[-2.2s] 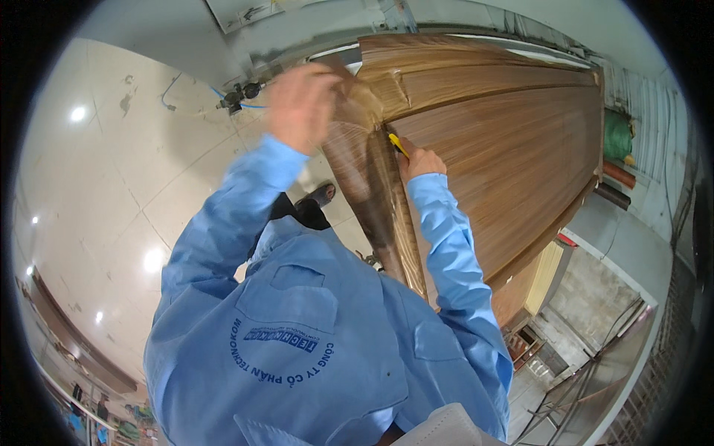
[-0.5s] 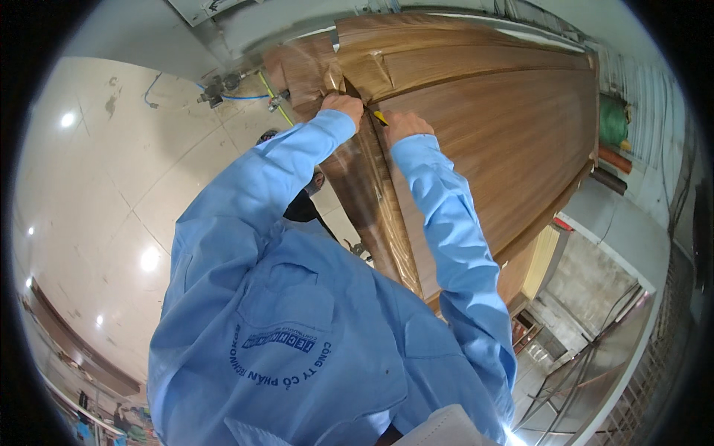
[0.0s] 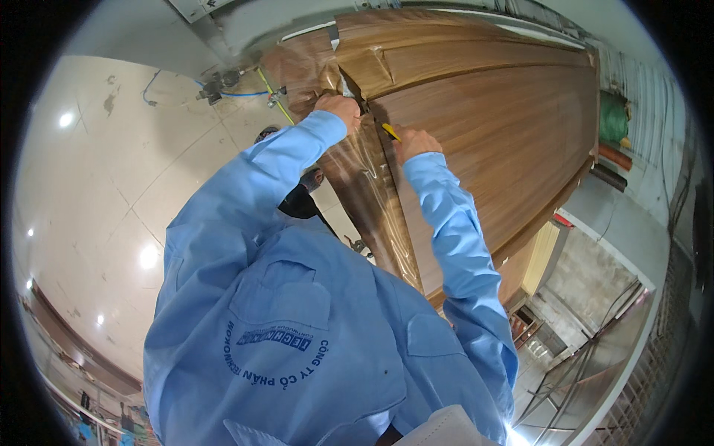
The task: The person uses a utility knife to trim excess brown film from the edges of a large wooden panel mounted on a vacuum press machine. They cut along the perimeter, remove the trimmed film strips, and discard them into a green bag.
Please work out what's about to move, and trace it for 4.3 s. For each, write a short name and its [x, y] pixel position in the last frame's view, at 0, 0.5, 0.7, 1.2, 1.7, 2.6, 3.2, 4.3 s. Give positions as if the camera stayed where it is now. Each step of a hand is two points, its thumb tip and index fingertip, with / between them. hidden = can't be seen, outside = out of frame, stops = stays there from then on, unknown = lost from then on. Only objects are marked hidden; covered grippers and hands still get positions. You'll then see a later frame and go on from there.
yellow utility knife: [390, 132] [400, 174] [403, 183] [407, 209] [416, 249] [423, 292] [426, 295] [464, 308]
long brown film strip: [368, 184] [367, 186] [365, 185] [363, 188] [353, 186] [375, 231] [381, 250] [401, 281]
left hand: [357, 123]/[352, 120] [355, 123]/[350, 118] [352, 124]/[346, 119] [337, 124]/[333, 116] [312, 110]/[308, 104] [361, 142]/[362, 119] [382, 320]/[382, 311] [410, 275]/[405, 268]
right hand: [399, 143]/[398, 133] [410, 186]/[406, 172] [414, 198]/[409, 182] [416, 221]/[412, 208] [422, 260]/[420, 248] [428, 303]/[427, 292] [430, 304]/[430, 297] [462, 313]/[467, 305]

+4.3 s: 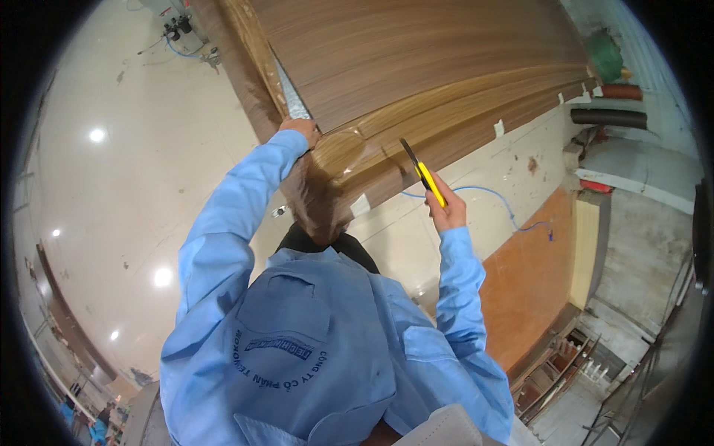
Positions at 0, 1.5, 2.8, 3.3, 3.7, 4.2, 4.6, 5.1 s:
yellow utility knife: [428, 181] [339, 125] [456, 80] [485, 73] [499, 73] [512, 68] [513, 70] [526, 65]
long brown film strip: [324, 173] [373, 161] [421, 135] [465, 122] [485, 112] [500, 101] [506, 102] [516, 100]
left hand: [318, 137]/[311, 130] [322, 144]/[319, 145] [362, 135]/[346, 130] [429, 121]/[429, 118] [451, 121]/[453, 118] [486, 94]/[471, 80] [491, 96]/[487, 92] [496, 95]/[493, 92]
right hand: [429, 195]/[433, 174] [356, 121]/[339, 119] [473, 75]/[455, 75] [499, 71]/[486, 70] [512, 70]/[499, 69] [522, 65]/[512, 65] [523, 67]/[512, 66] [536, 61]/[527, 62]

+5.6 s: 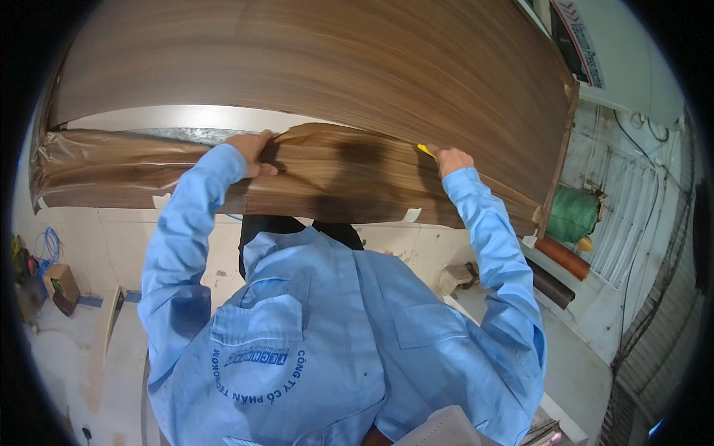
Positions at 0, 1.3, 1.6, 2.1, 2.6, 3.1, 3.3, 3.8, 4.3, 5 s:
yellow utility knife: [425, 149] [490, 178] [499, 182] [520, 195] [529, 199] [539, 206] [541, 207] [543, 208] [549, 222] [546, 208]
long brown film strip: [324, 173] [429, 192] [443, 198] [460, 199] [473, 202] [493, 210] [501, 212] [511, 216] [508, 211] [499, 210]
left hand: [271, 170]/[268, 138] [420, 177]/[416, 154] [416, 176]/[422, 173] [431, 187]/[430, 168] [451, 191]/[452, 184] [485, 201]/[484, 199] [495, 200]/[495, 196] [512, 207]/[511, 200] [527, 205]/[527, 198] [528, 204]/[528, 200]
right hand: [445, 158]/[433, 148] [503, 184]/[494, 175] [508, 188]/[501, 180] [526, 200]/[522, 193] [534, 204]/[530, 198] [543, 211]/[541, 207] [545, 212]/[543, 207] [548, 211]/[545, 206] [549, 225]/[551, 219] [550, 209]/[546, 206]

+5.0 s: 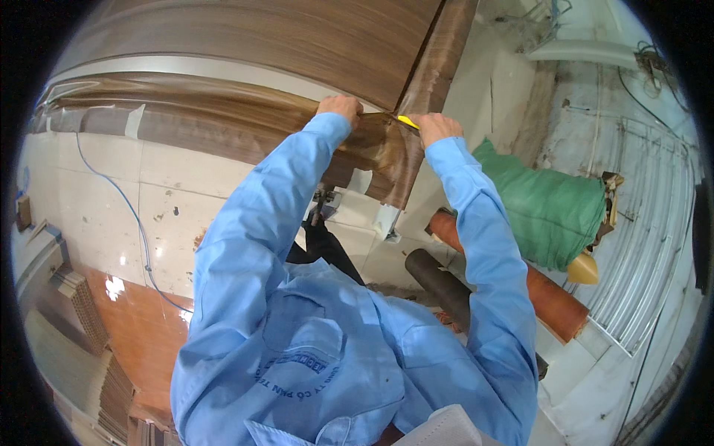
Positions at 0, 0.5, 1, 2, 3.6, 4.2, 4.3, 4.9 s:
yellow utility knife: [407, 122] [407, 119] [405, 117] [426, 135] [394, 196] [398, 260] [420, 248] [507, 239]
long brown film strip: [206, 114] [217, 114] [220, 116] [219, 116] [228, 118] [241, 170] [235, 169] [305, 154]
left hand: [355, 120]/[359, 113] [356, 120]/[358, 113] [370, 120]/[373, 113] [380, 137]/[380, 126] [406, 126]/[402, 122] [313, 251]/[315, 245] [347, 201]/[346, 193] [369, 84]/[360, 95]
right hand: [420, 121]/[411, 120] [424, 119]/[416, 118] [420, 117]/[411, 115] [436, 146]/[431, 125] [399, 212]/[401, 190] [394, 273]/[404, 256] [418, 260]/[421, 245] [508, 250]/[508, 239]

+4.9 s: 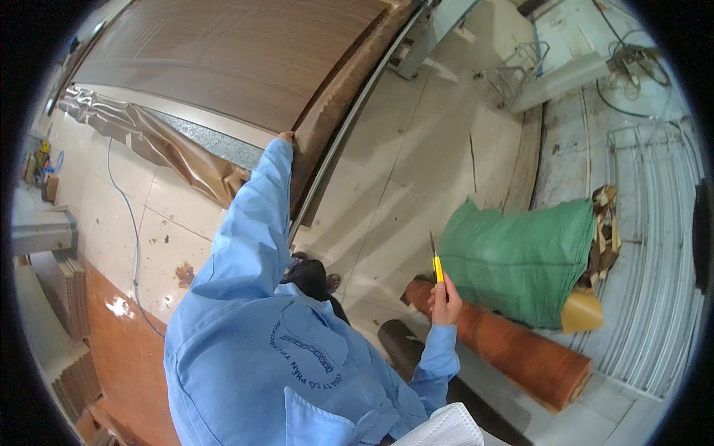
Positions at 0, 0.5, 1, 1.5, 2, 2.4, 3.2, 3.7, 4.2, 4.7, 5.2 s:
yellow utility knife: [438, 269] [344, 113] [302, 122] [292, 130] [292, 128] [302, 107] [363, 31] [388, 8] [394, 3] stops
short brown film strip: [340, 95] [352, 80] [339, 119] [330, 126] [327, 123] [324, 118] [348, 97] [370, 103] [373, 112] [369, 41] [369, 64]
left hand: [293, 127]/[291, 139] [298, 144]/[297, 150] [297, 152]/[297, 156] [292, 154]/[291, 157] [291, 150]/[292, 150] [293, 146]/[292, 151] [289, 175]/[286, 182] [280, 207]/[279, 213] [281, 210]/[271, 218] [384, 28]/[376, 26] [401, 14]/[388, 19]
right hand: [439, 282]/[441, 270] [362, 118]/[354, 107] [311, 115]/[302, 115] [300, 118]/[292, 120] [298, 120]/[290, 121] [307, 98]/[299, 99] [370, 27]/[363, 28] [393, 6]/[387, 5] [401, 2]/[394, 1] [396, 2]/[394, 2] outside

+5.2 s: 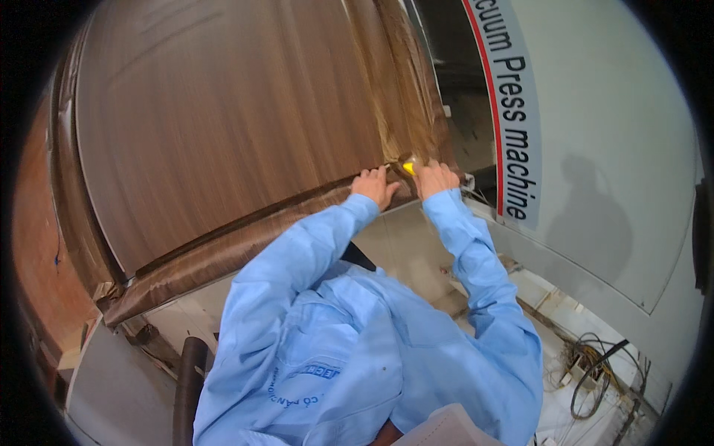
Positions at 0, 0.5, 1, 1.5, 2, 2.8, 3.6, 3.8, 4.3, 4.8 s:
yellow utility knife: [409, 168] [413, 172] [430, 164] [452, 161] [436, 161] [463, 161] [399, 127] [396, 123] [385, 133] [364, 139]
short brown film strip: [262, 240] [243, 246] [255, 237] [257, 237] [249, 245] [255, 240] [242, 239] stops
left hand: [397, 186]/[382, 171] [388, 176]/[386, 176] [392, 180]/[391, 176] [403, 182]/[403, 175] [433, 181]/[421, 184] [432, 189]/[427, 185] [278, 214]/[273, 195] [148, 290]/[139, 285] [109, 305]/[107, 312] [111, 296]/[110, 305]
right hand: [420, 175]/[422, 173] [421, 181]/[422, 174] [434, 171]/[433, 163] [459, 168]/[456, 159] [447, 165]/[446, 160] [475, 169]/[472, 157] [387, 128]/[384, 132] [384, 126]/[389, 133] [369, 135]/[376, 144] [349, 143]/[354, 150]

